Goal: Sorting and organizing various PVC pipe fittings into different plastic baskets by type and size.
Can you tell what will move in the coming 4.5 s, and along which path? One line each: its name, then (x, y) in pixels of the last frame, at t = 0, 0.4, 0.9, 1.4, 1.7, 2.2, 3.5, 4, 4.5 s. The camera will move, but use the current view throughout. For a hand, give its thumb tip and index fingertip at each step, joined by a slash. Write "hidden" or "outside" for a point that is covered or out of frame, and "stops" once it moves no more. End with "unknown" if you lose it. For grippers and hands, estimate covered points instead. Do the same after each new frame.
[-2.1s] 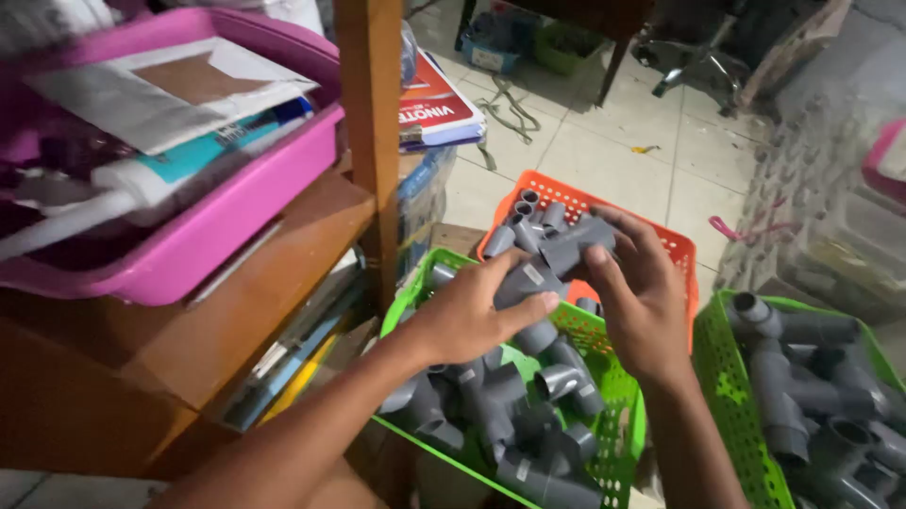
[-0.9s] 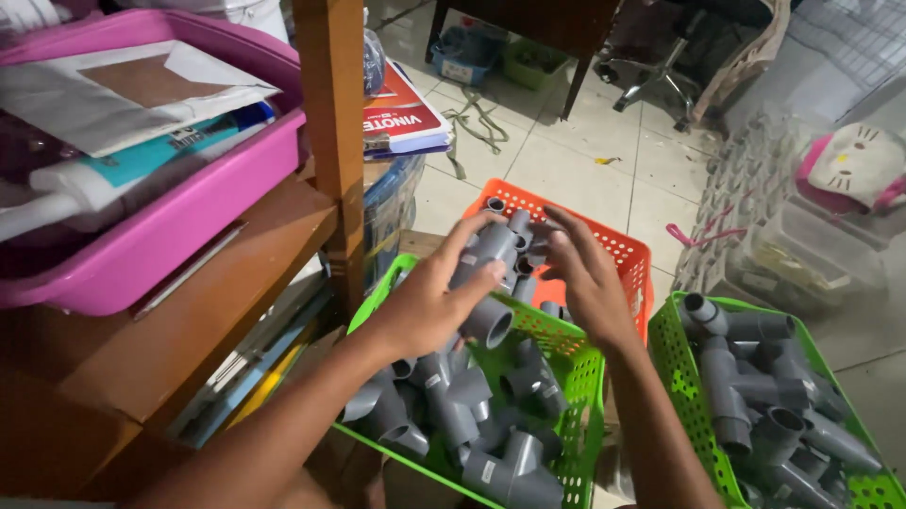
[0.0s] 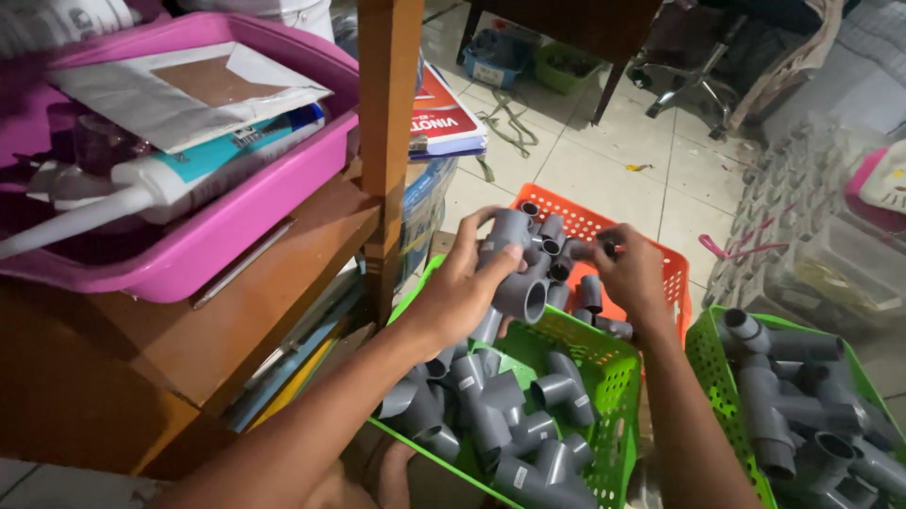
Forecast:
gray PVC tee fitting: (510, 269) (515, 278) (510, 289) (543, 325) (547, 338) (528, 277) (543, 313) (529, 318) (587, 330)
short gray PVC pipe: (512, 221) (519, 233) (517, 240) (512, 264) (503, 316) hidden hidden (505, 318) (563, 327)
short gray PVC pipe: (583, 252) (592, 302) (574, 318) (607, 297) (575, 281) (512, 230) (553, 261) (551, 264) (666, 282)
short gray PVC pipe: hidden (643, 282) (643, 282) (643, 282) (643, 282) hidden (649, 329) (625, 335) (744, 373)
left hand: (515, 251)/(504, 214) (529, 271)/(499, 214) (532, 278)/(506, 221) (542, 276)/(513, 251) (569, 335)/(564, 240) (531, 277)/(502, 208) (563, 320)/(552, 244) (560, 323)/(559, 248) (587, 322)/(570, 232)
right hand: (592, 252)/(600, 237) (632, 309)/(628, 298) (572, 345)/(591, 297) (551, 372)/(642, 280) (577, 378)/(592, 298) (617, 270)/(607, 258) (651, 333)/(642, 298) (583, 363)/(620, 292) (695, 391)/(707, 344)

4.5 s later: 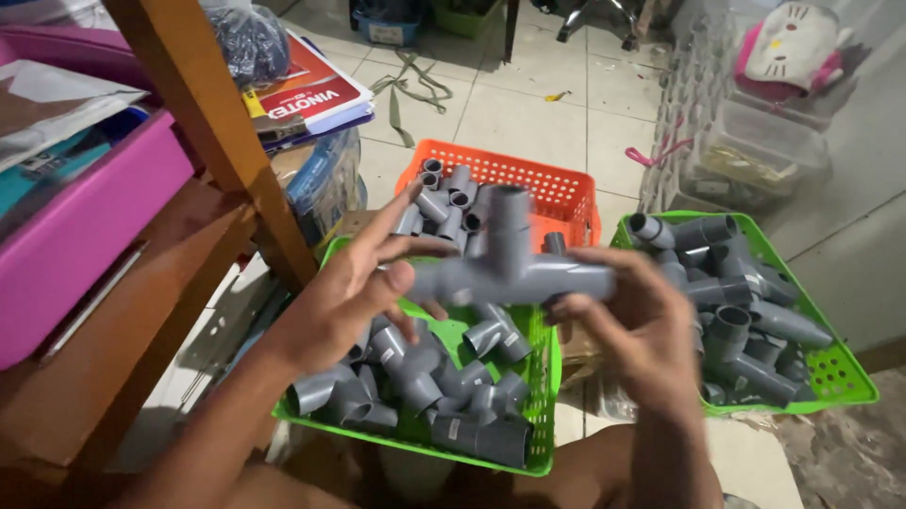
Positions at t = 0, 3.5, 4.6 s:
gray PVC tee fitting: (507, 271) (774, 248) (774, 248)
left hand: (409, 272)/(414, 181) (424, 267)/(433, 228) (422, 280)/(434, 243)
right hand: (566, 307)/(574, 258) (855, 388)/(869, 388) (603, 395)/(538, 323)

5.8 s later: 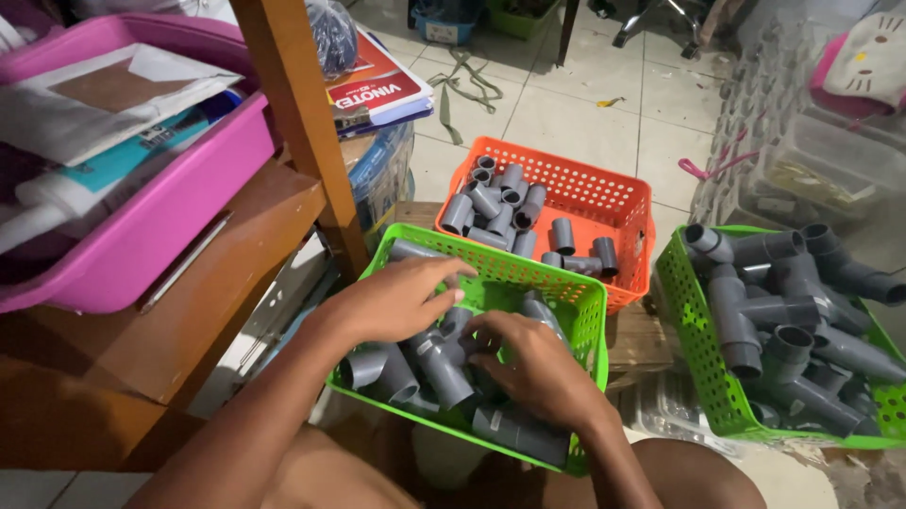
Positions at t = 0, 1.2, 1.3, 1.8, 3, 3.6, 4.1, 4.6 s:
gray PVC tee fitting: (442, 365) (437, 221) (452, 226) (479, 250) (490, 284) (456, 237) (469, 248) (459, 248)
short gray PVC pipe: hidden hidden hidden (534, 186) (529, 257) (459, 191) (471, 203) (453, 201)
left hand: (458, 293)/(473, 276) (444, 195)/(439, 207) (458, 206)/(453, 215) (487, 255)/(471, 225) (512, 289)/(512, 244) (454, 219)/(460, 167) (470, 236)/(469, 187) (460, 220)/(443, 189)
right hand: (474, 363)/(468, 338) (489, 200)/(474, 167) (489, 209)/(477, 175) (540, 195)/(544, 162) (541, 275)/(536, 223) (517, 233)/(513, 209) (531, 231)/(535, 212) (554, 258)/(558, 226)

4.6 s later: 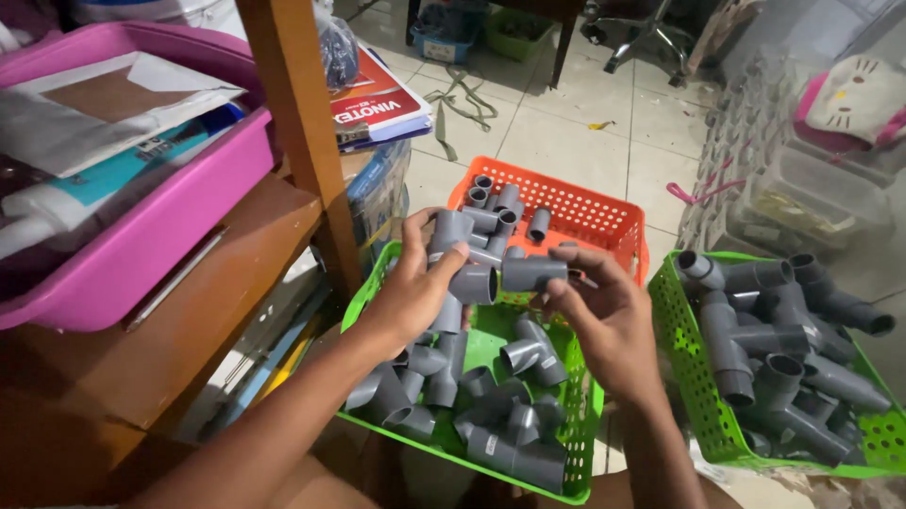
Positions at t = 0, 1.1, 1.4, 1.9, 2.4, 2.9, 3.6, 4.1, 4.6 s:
gray PVC tee fitting: (456, 271) (471, 292) (468, 287) (512, 299) (535, 318) (538, 352) (852, 388) outside outside
short gray PVC pipe: (453, 226) (474, 245) (459, 233) (474, 249) (471, 296) (480, 335) hidden hidden hidden
short gray PVC pipe: (534, 274) (516, 313) (526, 292) (563, 272) (549, 264) (544, 292) hidden hidden hidden
left hand: (460, 247)/(443, 213) (497, 282)/(471, 228) (485, 268)/(455, 229) (496, 277)/(475, 239) (520, 308)/(523, 242) (534, 337)/(540, 263) (479, 255)/(506, 223) (496, 269)/(516, 232) (502, 276)/(522, 238)
right hand: (552, 287)/(556, 254) (505, 333)/(514, 289) (512, 328)/(545, 260) (503, 340)/(578, 250) (544, 337)/(573, 252) (516, 376)/(555, 263) (831, 430)/(851, 376) outside (881, 446)/outside

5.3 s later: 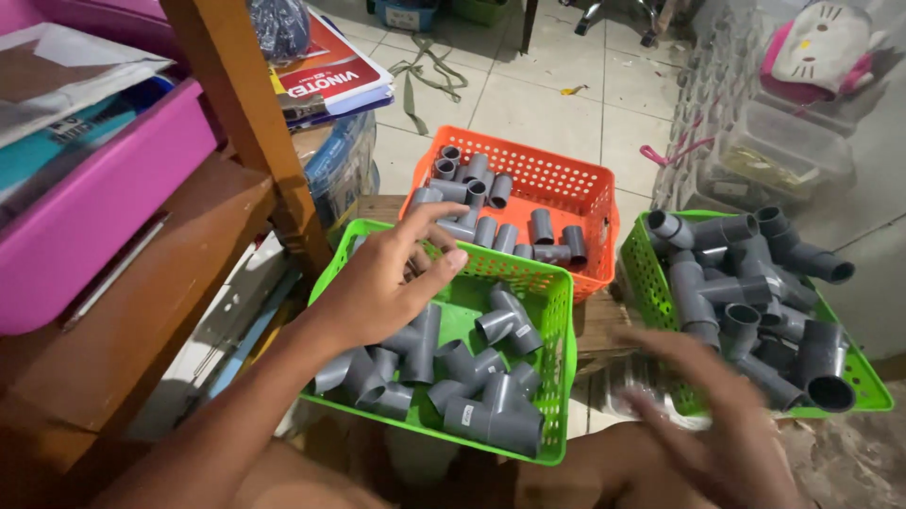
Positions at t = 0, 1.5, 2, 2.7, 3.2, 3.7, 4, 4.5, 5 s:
gray PVC tee fitting: (510, 321) (487, 272) (454, 219) (424, 202) (432, 214) (463, 265) (455, 254) (424, 200) (434, 200)
short gray PVC pipe: hidden hidden hidden hidden (496, 165) (523, 256) (517, 235) (481, 247) (447, 272)
left hand: (460, 258)/(467, 214) (450, 258)/(456, 219) (431, 216)/(422, 209) (391, 172)/(403, 181) (419, 194)/(412, 194) (458, 251)/(454, 225) (457, 242)/(450, 216) (454, 224)/(451, 204) (454, 225)/(454, 229)
right hand: (628, 393)/(628, 332) (476, 303)/(507, 203) (494, 192)/(502, 158) (454, 232)/(467, 226) (507, 168)/(504, 153) (541, 238)/(514, 234) (513, 258)/(520, 206) (479, 270)/(491, 214) (542, 203)/(545, 184)

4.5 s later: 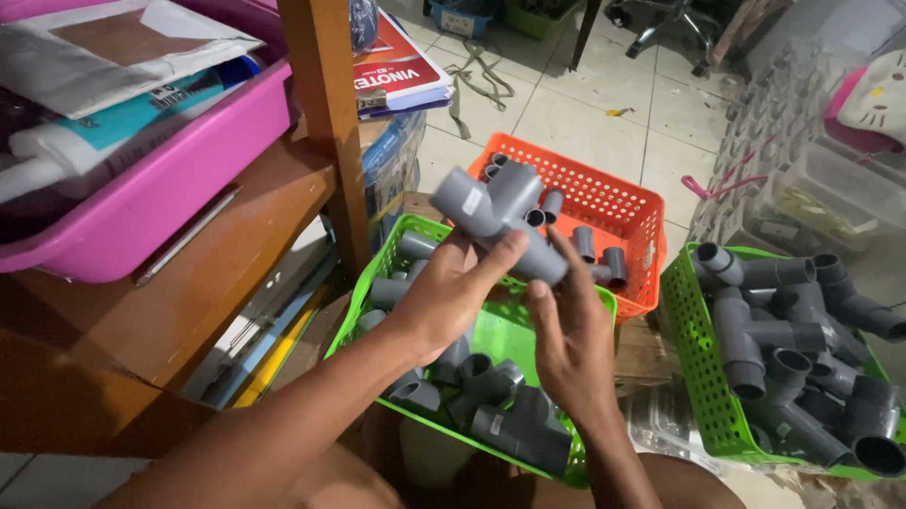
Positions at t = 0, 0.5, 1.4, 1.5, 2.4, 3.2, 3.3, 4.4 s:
gray PVC tee fitting: (488, 209) (495, 210) (553, 277) (551, 288) (507, 208) (479, 189) (490, 199) (536, 287)
short gray PVC pipe: (542, 263) (502, 283) hidden hidden (476, 272) (461, 255) (472, 265) (501, 313)
short gray PVC pipe: (583, 243) (583, 243) (628, 230) (627, 243) (518, 146) (478, 126) (494, 138) (571, 240)
short gray PVC pipe: hidden hidden hidden hidden hidden (595, 204) (601, 219) (558, 321)
left hand: (523, 237)/(514, 217) (518, 238)/(511, 241) (535, 309)/(533, 263) (536, 317)/(539, 267) (490, 195)/(508, 217) (469, 176)/(479, 208) (482, 186)/(490, 217) (522, 243)/(525, 259)
right hand: (538, 286)/(556, 232) (594, 225)/(598, 207) (633, 238)/(649, 190) (635, 252)/(646, 203) (580, 207)/(576, 181) (598, 209)/(601, 195) (617, 219)/(612, 206) (524, 323)/(573, 243)

